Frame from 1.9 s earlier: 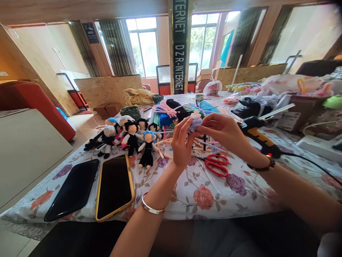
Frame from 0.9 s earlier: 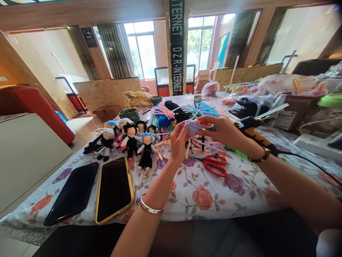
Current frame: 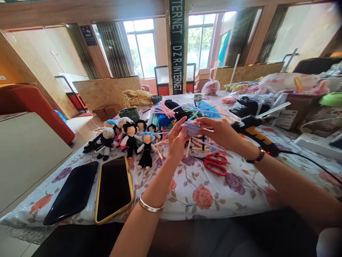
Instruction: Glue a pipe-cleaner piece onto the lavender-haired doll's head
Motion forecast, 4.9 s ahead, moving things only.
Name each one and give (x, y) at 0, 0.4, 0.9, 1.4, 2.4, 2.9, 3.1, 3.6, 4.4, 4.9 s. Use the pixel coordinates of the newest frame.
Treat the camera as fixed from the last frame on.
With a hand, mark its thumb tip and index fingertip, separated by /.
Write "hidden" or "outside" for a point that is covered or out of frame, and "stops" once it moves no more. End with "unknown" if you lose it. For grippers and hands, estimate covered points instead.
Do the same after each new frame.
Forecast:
lavender-haired pipe-cleaner doll: (192, 131) (192, 130) (193, 129) (195, 127) (199, 130) (199, 129) (197, 128) (194, 127) (196, 129) (198, 130)
left hand: (190, 126)/(187, 117) (187, 125)/(187, 119) (186, 122)/(189, 119) (198, 130)/(192, 117) (201, 134)/(198, 124) (202, 134)/(197, 121) (199, 129)/(193, 118) (189, 125)/(187, 118) (195, 128)/(192, 120) (195, 129)/(194, 122)
right hand: (197, 131)/(192, 124) (197, 131)/(192, 124) (198, 129)/(193, 122) (201, 126)/(194, 119) (200, 132)/(195, 121) (200, 128)/(195, 122) (203, 121)/(197, 121) (202, 128)/(195, 120) stops

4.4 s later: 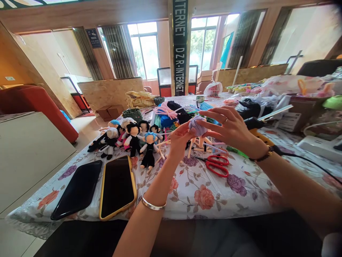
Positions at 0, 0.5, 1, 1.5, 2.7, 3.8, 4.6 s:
left hand: (197, 129)/(194, 121) (198, 130)/(196, 123) (198, 130)/(197, 124) (190, 124)/(191, 121) (194, 125)/(193, 119) (199, 128)/(198, 124) (191, 124)/(193, 124)
right hand: (204, 132)/(196, 123) (205, 131)/(195, 123) (206, 128)/(196, 123) (201, 133)/(195, 115) (202, 129)/(196, 115) (202, 127)/(197, 122) (204, 121)/(200, 118)

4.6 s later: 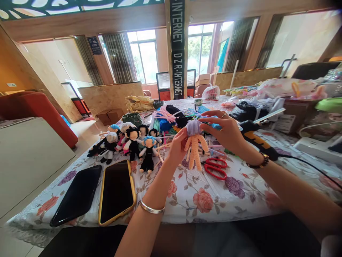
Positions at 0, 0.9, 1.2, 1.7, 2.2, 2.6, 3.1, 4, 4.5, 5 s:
lavender-haired pipe-cleaner doll: (194, 138) (195, 139) (195, 140) (196, 140) (197, 135) (199, 134) (198, 132) (202, 132) (200, 131) (198, 135)
left hand: (188, 128)/(191, 128) (189, 128)/(192, 131) (190, 128)/(192, 131) (193, 130)/(192, 132) (199, 132)/(192, 120) (204, 138)/(192, 122) (204, 138)/(188, 126) (202, 133)/(187, 121) (199, 130)/(194, 125) (194, 129)/(193, 122)
right hand: (200, 125)/(197, 122) (200, 132)/(197, 126) (200, 134)/(197, 128) (201, 133)/(198, 127) (204, 127)/(196, 120) (201, 131)/(197, 123) (203, 130)/(198, 123) (207, 121)/(195, 116) (206, 120)/(196, 113) (204, 127)/(196, 117)

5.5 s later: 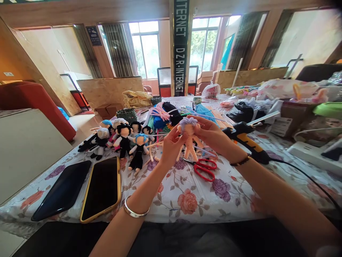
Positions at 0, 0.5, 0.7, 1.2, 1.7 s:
right hand: (193, 128)/(187, 117) (196, 124)/(191, 117) (199, 127)/(194, 127) (189, 130)/(189, 130) (187, 133)/(188, 131)

